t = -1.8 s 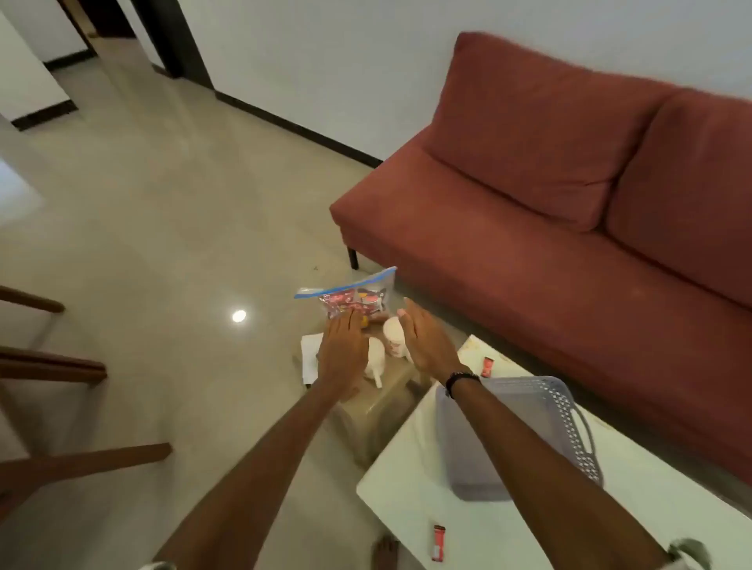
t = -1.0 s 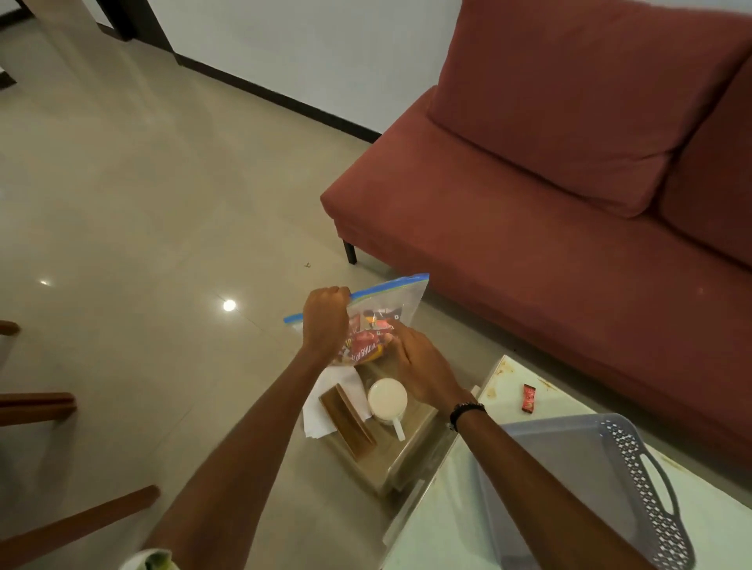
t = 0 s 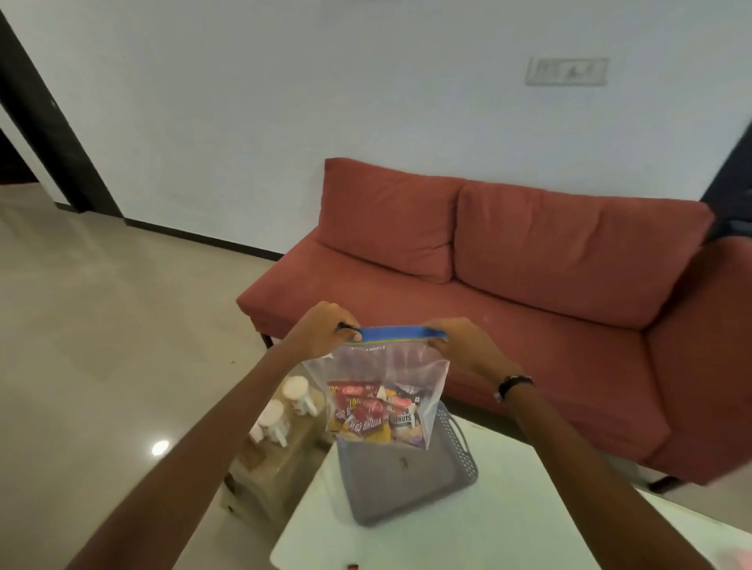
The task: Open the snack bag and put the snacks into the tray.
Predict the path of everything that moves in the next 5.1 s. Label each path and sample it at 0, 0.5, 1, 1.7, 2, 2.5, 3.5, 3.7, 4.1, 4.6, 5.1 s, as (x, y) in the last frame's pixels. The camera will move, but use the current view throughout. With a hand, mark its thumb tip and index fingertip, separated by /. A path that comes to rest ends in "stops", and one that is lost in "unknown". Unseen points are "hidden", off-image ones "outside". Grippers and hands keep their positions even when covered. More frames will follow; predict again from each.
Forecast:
clear zip bag with blue seal: (382, 385) (535, 512) outside (481, 547) (472, 555) (463, 565) outside outside outside outside (473, 551)
left hand: (357, 334)/(356, 338) (500, 395)/(493, 400) (534, 502)/(536, 507) (504, 497)/(502, 498) (482, 486)/(484, 485) (483, 510)/(480, 525) (472, 532)/outside (472, 526)/(479, 566) (463, 506)/(476, 530) (469, 509)/(461, 523) (476, 493)/(469, 503)
right hand: (430, 340)/(423, 332) (553, 479)/(556, 481) (554, 512)/(549, 527) (501, 484)/(497, 497) (499, 497)/(488, 497) (478, 517)/(482, 514) (471, 546)/outside (472, 549)/outside (491, 535)/(489, 559) (476, 514)/(495, 540) (499, 503)/(508, 523)

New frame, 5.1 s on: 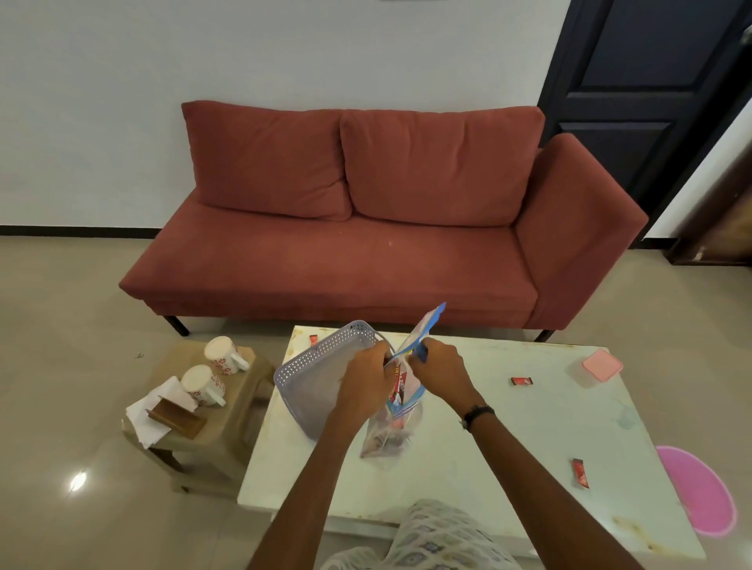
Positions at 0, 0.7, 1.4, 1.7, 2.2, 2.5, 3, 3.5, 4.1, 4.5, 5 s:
clear zip bag with blue seal: (398, 397) (391, 413) (401, 419) (410, 413) (381, 397) (354, 368) (330, 332) (319, 355) (320, 354) (322, 355) (344, 360)
red and yellow snack packet: hidden (391, 411) (393, 414) (387, 402) (367, 383) (359, 334) (366, 277) (370, 303) (361, 336) (351, 322) (351, 322)
red and yellow snack packet: hidden hidden hidden hidden hidden hidden (322, 328) (309, 353) (311, 350) (309, 350) (327, 366)
salted peanuts packet: hidden hidden (394, 457) (394, 463) (380, 428) (339, 400) (336, 349) (324, 369) (323, 369) (321, 369) (333, 369)
left hand: (392, 354)/(388, 364) (385, 358)/(382, 364) (370, 357)/(372, 364) (369, 359)/(369, 361) (329, 344)/(332, 348) (311, 318)/(315, 326) (282, 316)/(286, 322) (283, 342)/(284, 345) (297, 339)/(292, 341) (293, 344)/(293, 343) (310, 341)/(309, 336)
right hand: (411, 357)/(420, 366) (410, 354)/(417, 360) (444, 376)/(446, 371) (376, 412)/(382, 422) (379, 368)/(377, 366) (379, 313)/(371, 311) (384, 266)/(377, 257) (383, 294)/(382, 287) (365, 324)/(366, 322) (349, 320)/(345, 320) (335, 357)/(335, 354)

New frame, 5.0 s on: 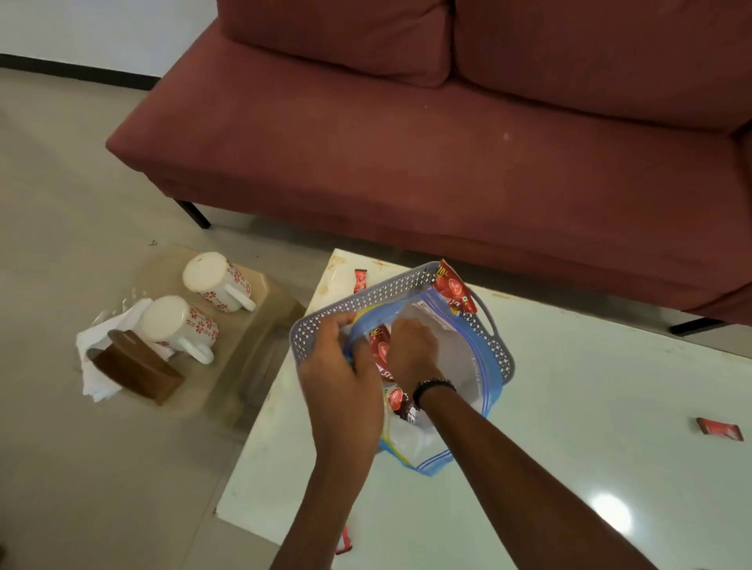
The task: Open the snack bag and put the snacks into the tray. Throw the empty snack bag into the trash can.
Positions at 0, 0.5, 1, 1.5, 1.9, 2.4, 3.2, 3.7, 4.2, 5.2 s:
clear zip bag with blue seal: (429, 385) (400, 371) (398, 355) (393, 369) (404, 365) (440, 398) (363, 361) (359, 365) (372, 358) outside
red and yellow snack packet: (381, 350) (406, 329) (530, 257) (474, 340) (480, 347) stops
salted peanuts packet: (399, 403) (400, 390) (408, 395) (407, 398) (407, 398) (390, 376) (434, 331) (439, 338) (441, 332) (441, 332)
left hand: (356, 323)/(356, 309) (337, 312)/(328, 301) (358, 329)/(334, 310) (364, 343)/(339, 323) (365, 347)/(345, 325) (381, 375)/(347, 349) (320, 345)/(295, 331) (323, 344)/(302, 327) (332, 336)/(313, 321) outside
right hand: (396, 335)/(397, 326) (433, 298)/(438, 308) (580, 228)/(585, 233) (480, 324)/(496, 316) (500, 297)/(498, 299) (376, 383)/(398, 375) (461, 299)/(451, 297) (444, 311)/(440, 307) (462, 313)/(457, 285) outside

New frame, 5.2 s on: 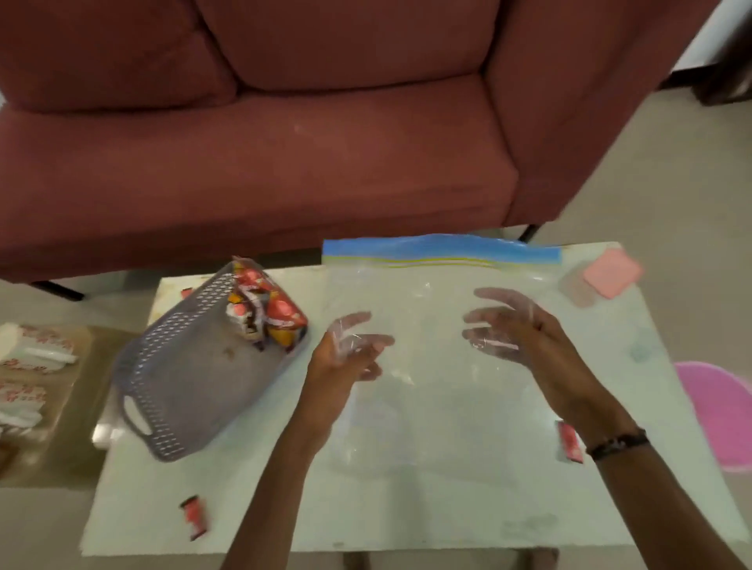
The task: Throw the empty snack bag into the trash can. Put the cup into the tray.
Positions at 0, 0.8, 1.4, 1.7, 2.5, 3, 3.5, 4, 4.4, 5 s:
clear zip bag with blue seal: (432, 353) outside (749, 394) (698, 404) (709, 405) (709, 405) hidden hidden hidden hidden
white mug with red flowers: (18, 404) (18, 404) (18, 404) (18, 404) (18, 404) (18, 404) (18, 404) (18, 404) (3, 400) outside
white mug with red flowers: (33, 348) (33, 348) (33, 348) (33, 348) (33, 348) (33, 348) (33, 348) (33, 348) (28, 347) (43, 331)
left hand: (385, 345)/(373, 313) (720, 394)/(713, 358) outside (715, 450)/(712, 433) (737, 362)/(744, 345) (440, 365)/(440, 343) (106, 438)/(94, 422) outside (10, 416)/(11, 412) outside/(3, 403)
right hand: (489, 315)/(474, 295) outside outside (721, 454)/(702, 434) outside (572, 310)/(541, 331) (215, 299)/(221, 326) (43, 366)/(48, 388) (46, 363)/(49, 351) (44, 363)/(47, 368)

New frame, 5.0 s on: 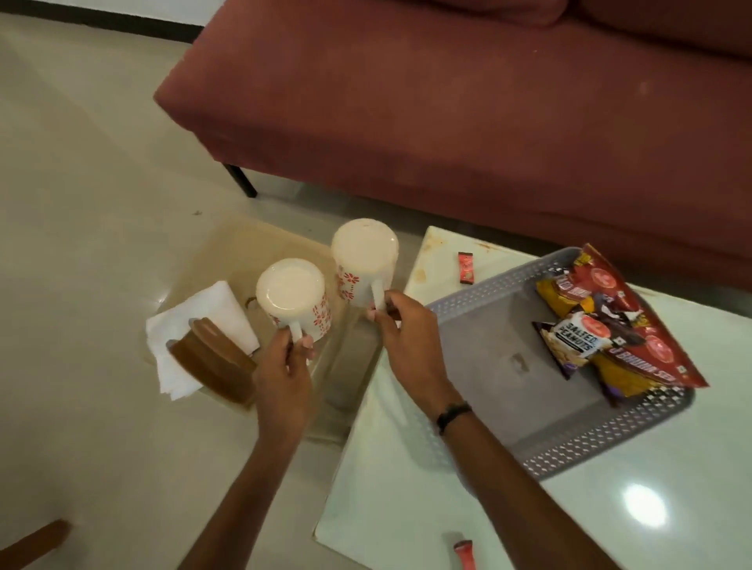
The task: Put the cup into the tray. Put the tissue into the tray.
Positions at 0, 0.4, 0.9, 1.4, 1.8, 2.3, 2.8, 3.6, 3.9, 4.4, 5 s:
white mug with red flowers: (295, 300) (493, 311) (524, 323) stops
white mug with red flowers: (365, 261) (570, 377) (565, 395) (558, 384) stops
brown wooden napkin holder: (215, 363) (215, 363) (215, 363) (215, 363) (215, 363) (207, 352) (301, 350) (461, 386) (447, 362) (458, 379) (458, 379)
stack of white tissues: (194, 329) (194, 329) (194, 329) (194, 329) (194, 329) (194, 329) (194, 329) (194, 329) (194, 329) (200, 328) (213, 340)
left hand: (306, 338)/(310, 337) (469, 344)/(474, 352) (489, 336)/(490, 344) (486, 340)/(489, 340) (371, 357)/(377, 345) (209, 375)/(168, 349) (297, 381)/(259, 334) (479, 414)/(449, 371) (411, 395)/(391, 364) (189, 363)/(176, 346) (190, 365)/(184, 365)
right hand: (372, 308)/(371, 315) (514, 406)/(518, 402) (517, 415)/(517, 409) (506, 401)/(507, 395) (462, 422)/(449, 416) (216, 367)/(215, 354) (306, 384)/(310, 352) (491, 408)/(481, 397) (445, 382)/(444, 357) (228, 347)/(209, 326) (230, 368)/(221, 362)

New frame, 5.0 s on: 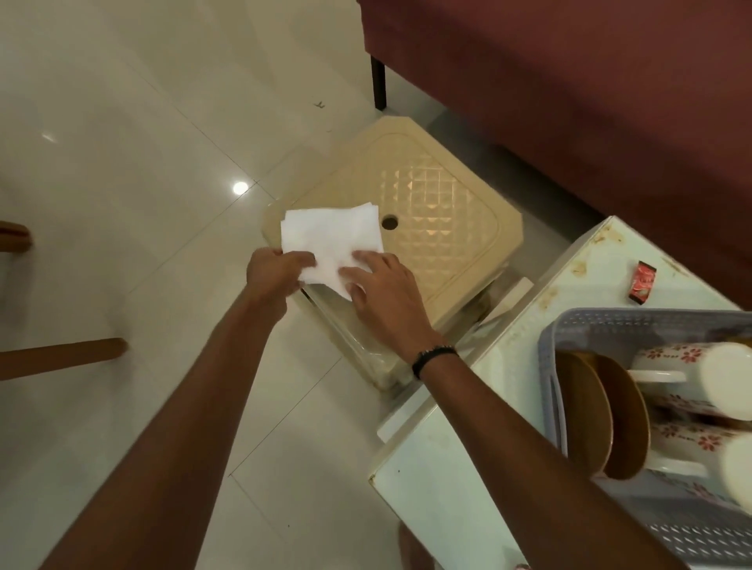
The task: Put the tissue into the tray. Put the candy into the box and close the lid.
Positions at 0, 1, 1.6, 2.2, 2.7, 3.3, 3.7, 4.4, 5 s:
white mug with red flowers: (703, 378) (703, 378) (703, 378) (703, 378) (703, 378) (703, 378) (703, 378) (723, 385) outside
white mug with red flowers: (711, 461) (711, 461) (711, 461) (711, 461) (711, 461) (711, 461) (711, 461) (716, 467) outside
brown wooden napkin holder: (602, 414) (602, 414) (602, 414) (602, 414) (602, 414) (602, 414) (602, 414) (580, 396) outside
stack of white tissues: (333, 243) (626, 403) (627, 389) (635, 389) (633, 397) (625, 400) (653, 437) (612, 409) outside
gray perforated plastic tray: (664, 437) (664, 437) (664, 437) (664, 437) (664, 437) (664, 437) (696, 430) (657, 421) outside
left hand: (313, 260)/(308, 258) (639, 429)/(593, 378) (660, 418)/(624, 364) (648, 429)/(630, 394) (654, 435)/(623, 408) (624, 433)/(609, 418) (606, 409)/(591, 392) (574, 397)/(583, 409) outside
right hand: (353, 282)/(342, 270) (669, 426)/(685, 419) (650, 420)/(664, 415) (652, 443)/(667, 456) (640, 440)/(645, 440) (621, 452)/(626, 452) outside outside outside

